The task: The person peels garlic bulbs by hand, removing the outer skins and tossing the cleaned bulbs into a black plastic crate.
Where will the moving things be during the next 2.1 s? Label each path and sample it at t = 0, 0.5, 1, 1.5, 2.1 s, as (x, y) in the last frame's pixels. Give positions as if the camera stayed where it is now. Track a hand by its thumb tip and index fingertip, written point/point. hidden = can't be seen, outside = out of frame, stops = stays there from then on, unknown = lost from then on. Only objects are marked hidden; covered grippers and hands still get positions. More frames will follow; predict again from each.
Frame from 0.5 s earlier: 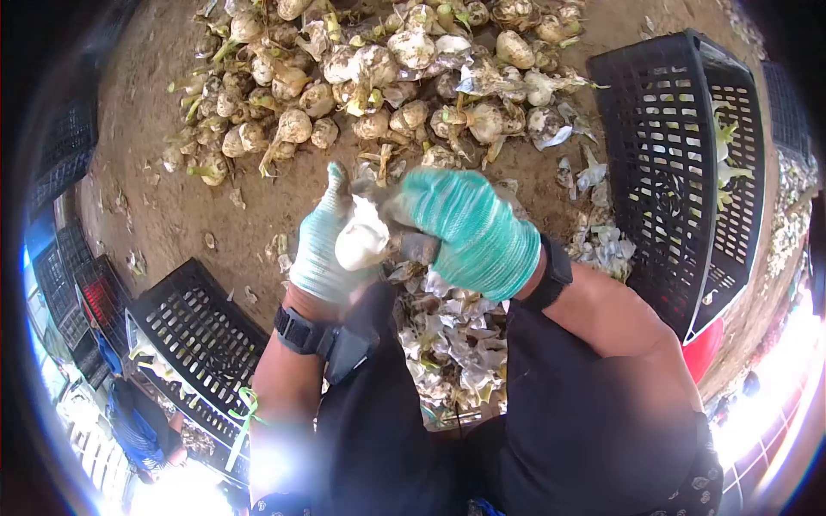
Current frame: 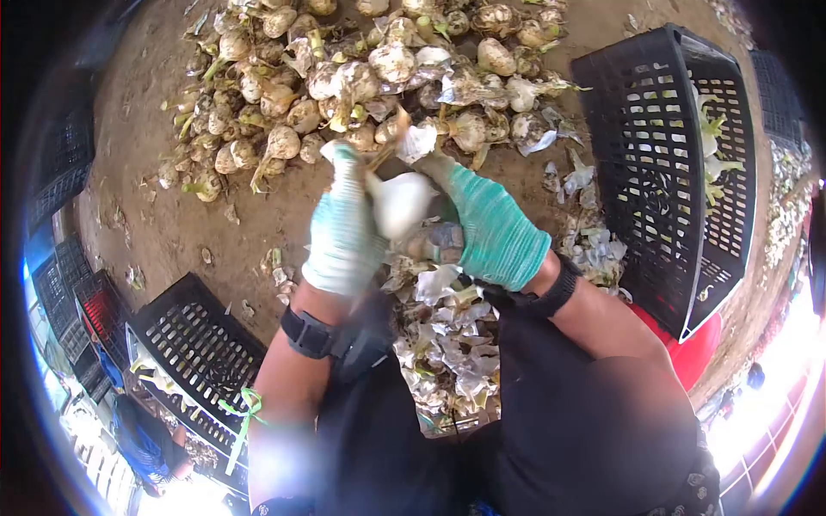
white peeled garlic bulb: (403, 204) (601, 140) hidden hidden hidden
garlic bulb with dirty brown skin: (441, 185) (461, 197) (478, 208) (414, 223) (352, 200)
left hand: (338, 140)/(380, 158) (447, 196)/(461, 168) (483, 250)/(472, 170) (439, 250)/(419, 173) (315, 207)/(361, 167)
right hand: (413, 231)/(410, 166) (638, 179)/(624, 150) (485, 187)/(496, 185) (451, 203)/(442, 189) (410, 191)/(400, 177)

